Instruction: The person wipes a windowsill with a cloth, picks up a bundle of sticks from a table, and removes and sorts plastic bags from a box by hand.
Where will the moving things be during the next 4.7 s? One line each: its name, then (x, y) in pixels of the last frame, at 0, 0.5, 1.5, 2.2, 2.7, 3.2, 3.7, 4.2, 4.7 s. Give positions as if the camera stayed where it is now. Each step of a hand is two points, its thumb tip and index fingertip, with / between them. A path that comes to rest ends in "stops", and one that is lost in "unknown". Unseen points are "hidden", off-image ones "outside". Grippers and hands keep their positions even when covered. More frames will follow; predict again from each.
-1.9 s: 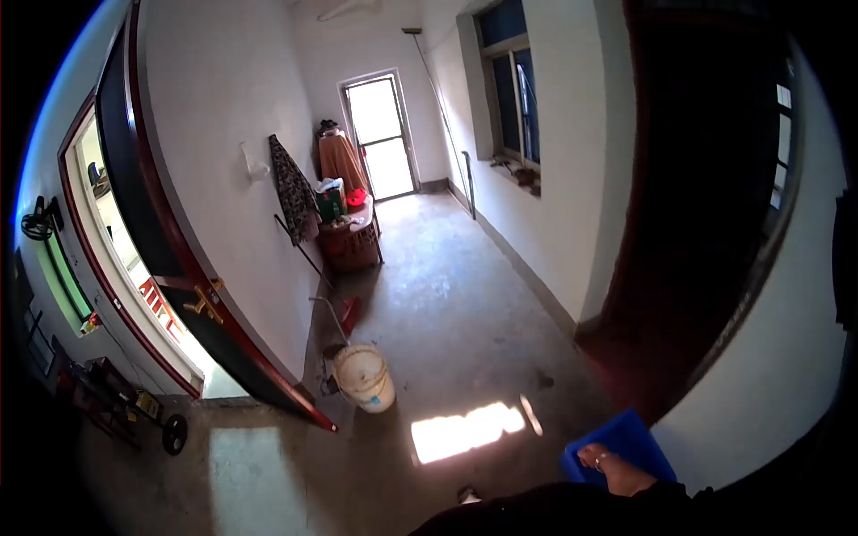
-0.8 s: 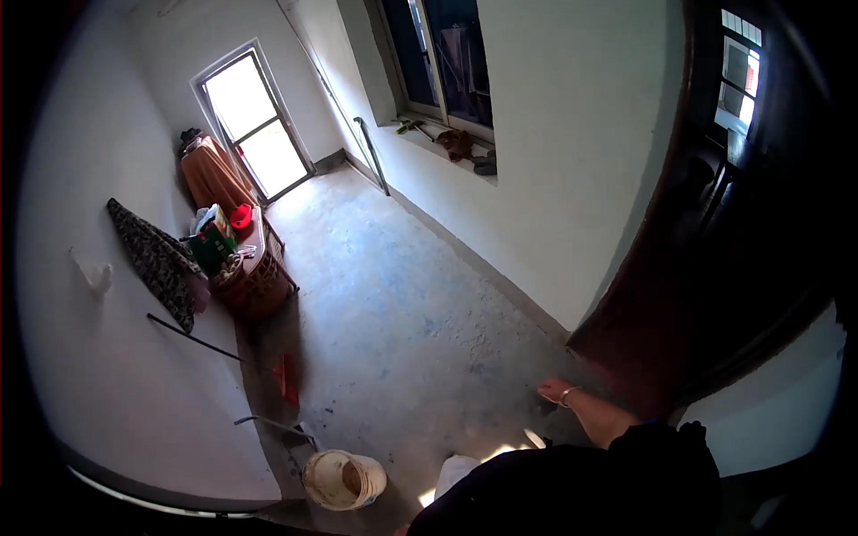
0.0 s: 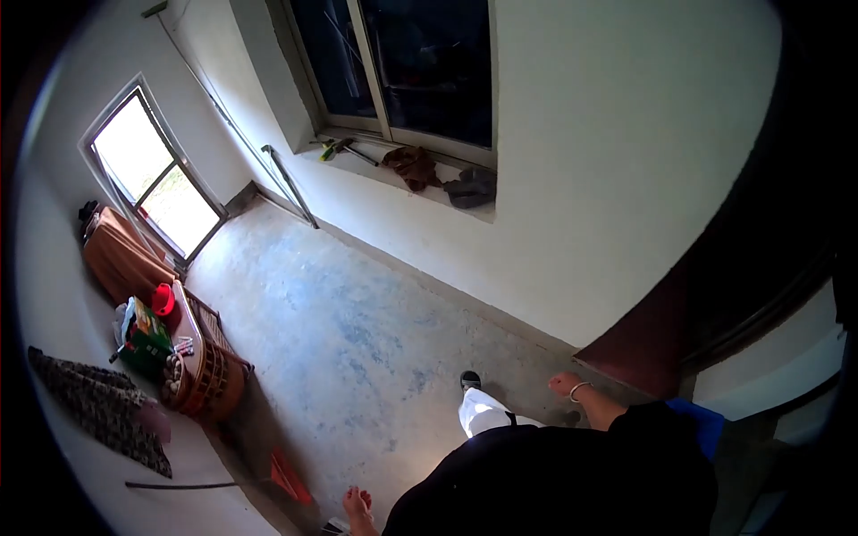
dark grey cloth: (469, 189) (469, 189) (472, 203) (475, 198) (448, 181) (427, 183) (427, 183) (431, 186) (435, 189)
green and yellow hand tool: (330, 150) (330, 150) (330, 150) (330, 150) (330, 150) (330, 150) (328, 148) (332, 137) (339, 134)
left hand: (353, 486)/(354, 489) (357, 428)/(358, 431) (277, 323)/(278, 327) (300, 297)/(301, 301) (321, 206)/(322, 211) (320, 169)/(321, 170) (328, 157)/(324, 155) (334, 142)/(331, 141) (343, 136)/(339, 138)
right hand: (548, 385)/(551, 386) (457, 215)/(456, 204) (479, 208)/(486, 199) (475, 203)/(477, 199) (452, 191)/(458, 171) (421, 191)/(427, 174) (419, 186)/(429, 174) (423, 187)/(434, 177) (426, 193)/(437, 182)

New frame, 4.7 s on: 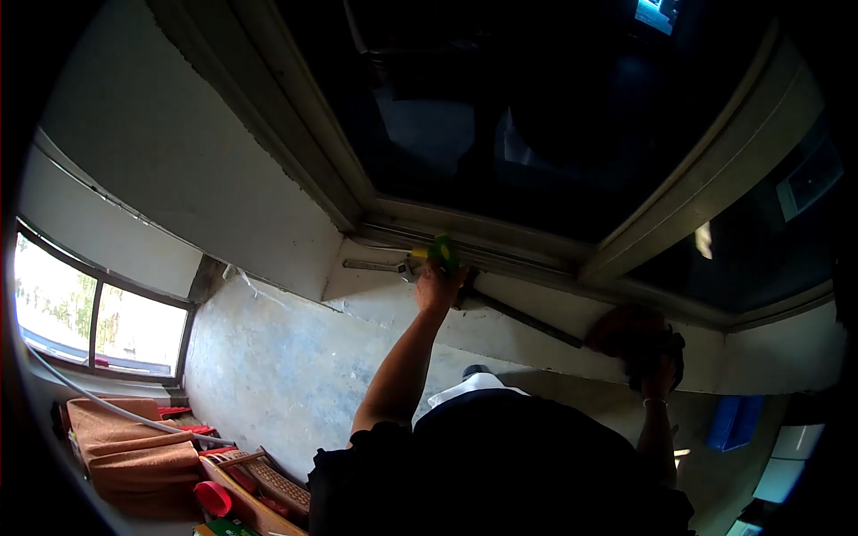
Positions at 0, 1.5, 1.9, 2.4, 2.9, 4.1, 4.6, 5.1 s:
dark grey cloth: (654, 358) (656, 359) (656, 358) (656, 357) (656, 358) (502, 276) (465, 264) (456, 265)
hammer with dark handle: (513, 314) (555, 327) (426, 314) (387, 301) (389, 292) (392, 298) stops
green and yellow hand tool: (441, 255) (446, 262) (446, 262) (446, 262) (446, 262) (432, 259) (416, 271) (413, 281)
left hand: (464, 269)/(439, 260) (537, 337)/(548, 318) (405, 315)/(418, 305) (362, 302)/(379, 291) (393, 295)/(399, 281) (409, 259)/(411, 246) (394, 268)/(392, 256) (392, 274)/(392, 263)
right hand: (648, 370)/(662, 352) (650, 372)/(662, 353) (651, 373)/(662, 353) (649, 370)/(663, 352) (652, 369)/(665, 350) (521, 293)/(520, 260) (453, 279)/(452, 274) (442, 278)/(436, 273)

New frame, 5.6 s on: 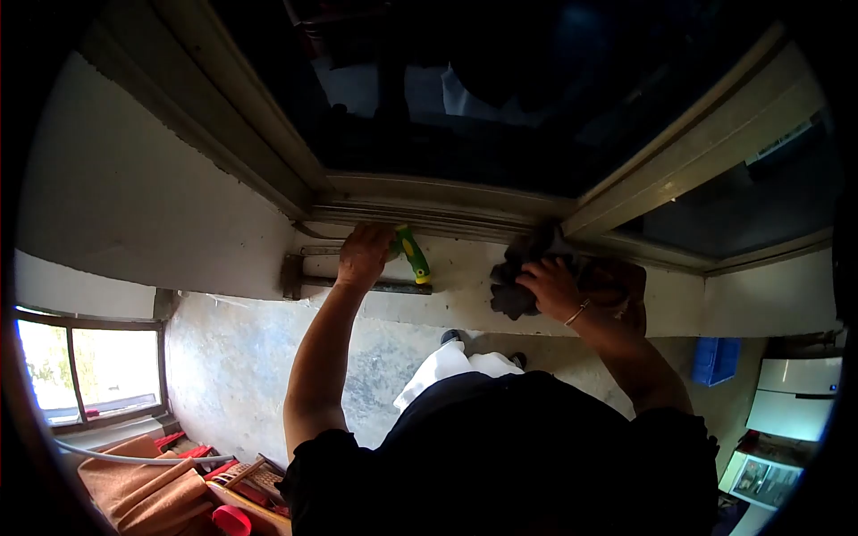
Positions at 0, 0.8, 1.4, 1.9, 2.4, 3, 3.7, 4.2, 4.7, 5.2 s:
dark grey cloth: (528, 275) (515, 318) (558, 340) (689, 352) (607, 287) (692, 362) (650, 296) (696, 328) (649, 277) (701, 324)
brown towel: (615, 291) (615, 291) (636, 301) (486, 284) (502, 270) (492, 268) (484, 265) (478, 266) stops
left hand: (384, 245)/(389, 237) (548, 284)/(552, 271) (615, 287)/(617, 271) (460, 294)/(448, 275) (512, 289)/(500, 266) (506, 283)/(494, 262) (498, 282)/(485, 261) stops
right hand: (536, 293)/(519, 279) (502, 328)/(493, 312) (561, 342)/(555, 328) (690, 359)/(695, 346) (602, 302)/(597, 284) (695, 372)/(700, 357) (642, 303)/(647, 288) (695, 333)/(696, 322) (643, 281)/(641, 269) (700, 329)/(707, 316)

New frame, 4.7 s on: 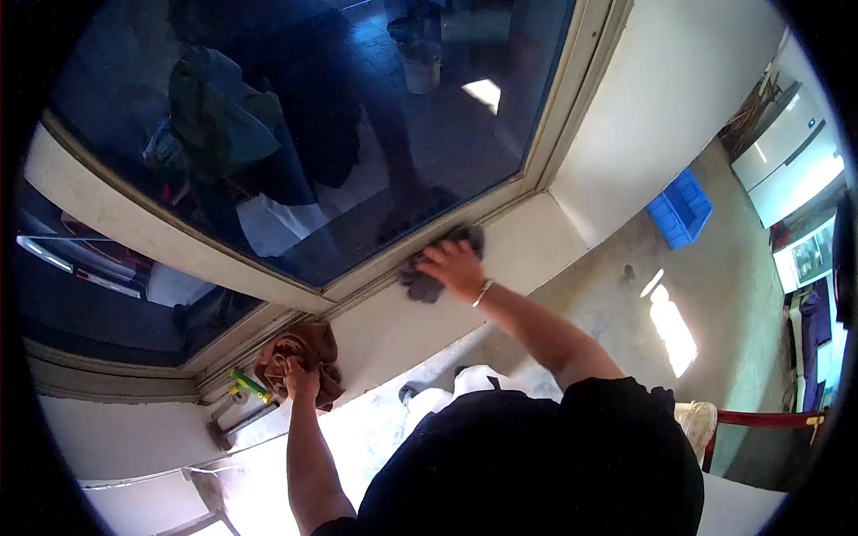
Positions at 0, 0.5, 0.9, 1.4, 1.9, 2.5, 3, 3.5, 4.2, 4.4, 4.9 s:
dark grey cloth: (440, 263) (569, 241) (381, 277) (558, 208) (566, 291) (573, 334) (423, 338) (298, 326) (300, 329) (274, 358) (286, 364)
brown towel: (300, 363) (300, 361) (300, 361) (301, 361) (328, 364) (525, 235) (513, 239) stops
left hand: (318, 364)/(298, 359) (314, 364)/(297, 356) (315, 362)/(292, 353) (316, 365)/(287, 353) (348, 370)/(332, 355) (498, 280)/(487, 250) (363, 440)/(356, 437) (405, 529)/(409, 529) (369, 535)/(373, 535) (339, 527)/(346, 527) (359, 525)/(365, 524)
right hand: (435, 272)/(422, 265) (573, 248)/(570, 227) (383, 288)/(365, 280) (563, 216)/(561, 195) (579, 290)/(569, 286) (590, 337)/(576, 320) (459, 335)/(427, 317) (309, 330)/(298, 314) (308, 337)/(291, 318) (283, 364)/(262, 352) (291, 366)/(279, 362)

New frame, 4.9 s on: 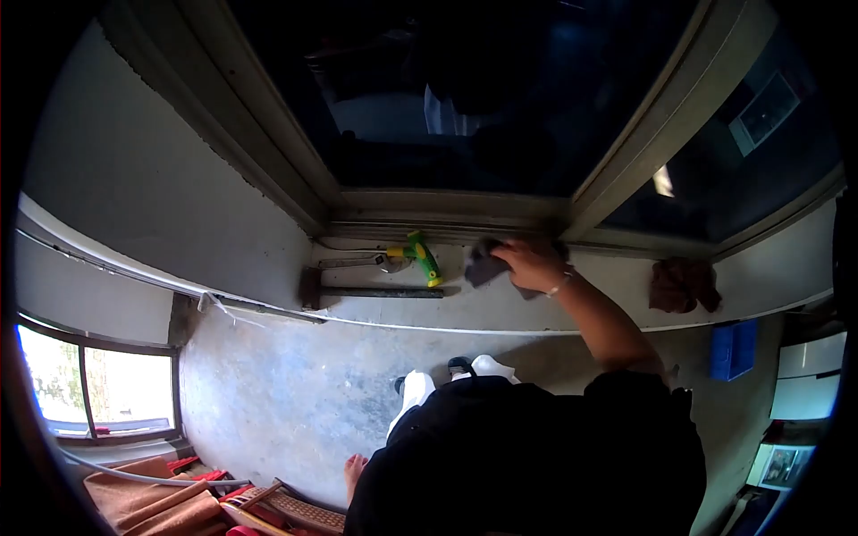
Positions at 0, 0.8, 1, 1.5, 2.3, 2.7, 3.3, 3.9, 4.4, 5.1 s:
dark grey cloth: (507, 264) (537, 288) (521, 299) (506, 261) (293, 381) (251, 392) (298, 355) hidden hidden hidden
left hand: (361, 455)/(366, 456) (362, 438)/(363, 438) (368, 437)/(369, 436) (372, 469)/(376, 469) (397, 530)/(403, 528) (399, 520)/(404, 518) (324, 498)/(324, 497) (261, 463)/(265, 461) (334, 531)/(339, 530) outside
right hand: (512, 268)/(497, 258) (550, 296)/(532, 280) (536, 299)/(510, 287) (517, 259)/(500, 244) (286, 376)/(278, 377) (244, 385)/(240, 389) (300, 351)/(291, 344) (373, 281)/(372, 254) (248, 419)/(245, 418) (277, 526)/(279, 527)

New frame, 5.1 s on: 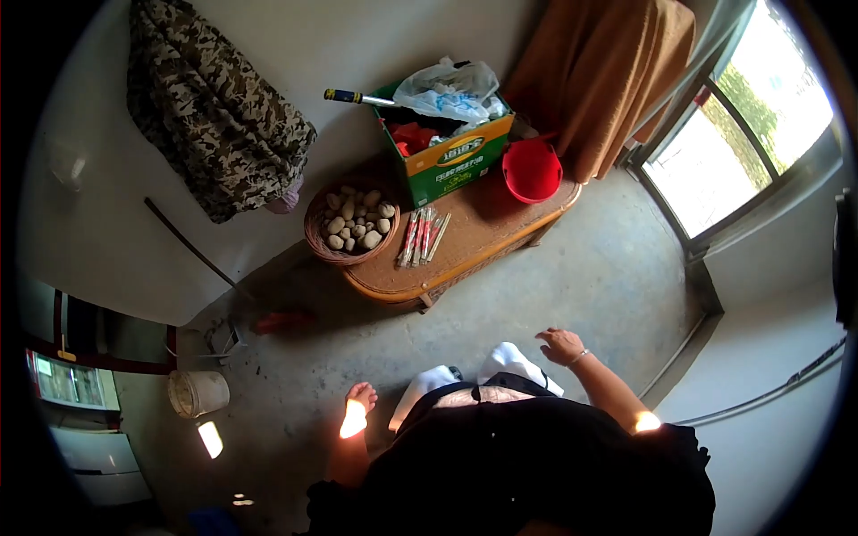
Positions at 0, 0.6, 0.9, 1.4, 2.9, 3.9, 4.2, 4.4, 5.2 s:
bundle of sticks in red and clear wrappers: (422, 237) (422, 237) (422, 237) (424, 241) (401, 260) (596, 214) (648, 210) (645, 190) (584, 144)
left hand: (369, 383)/(368, 382) (429, 464)/(428, 472) (458, 459)/(459, 468) (473, 458)/(475, 467) (416, 388)/(425, 386) (589, 249)/(599, 256) (578, 253)/(583, 258) (555, 245)/(556, 249) (503, 110)/(487, 99)
right hand: (544, 347)/(538, 337) (476, 265)/(469, 263) (438, 244)/(424, 242) (425, 249)/(406, 243) (397, 276)/(397, 272) (610, 253)/(604, 246) (650, 235)/(649, 235) (646, 211)/(647, 213) (595, 160)/(597, 161)

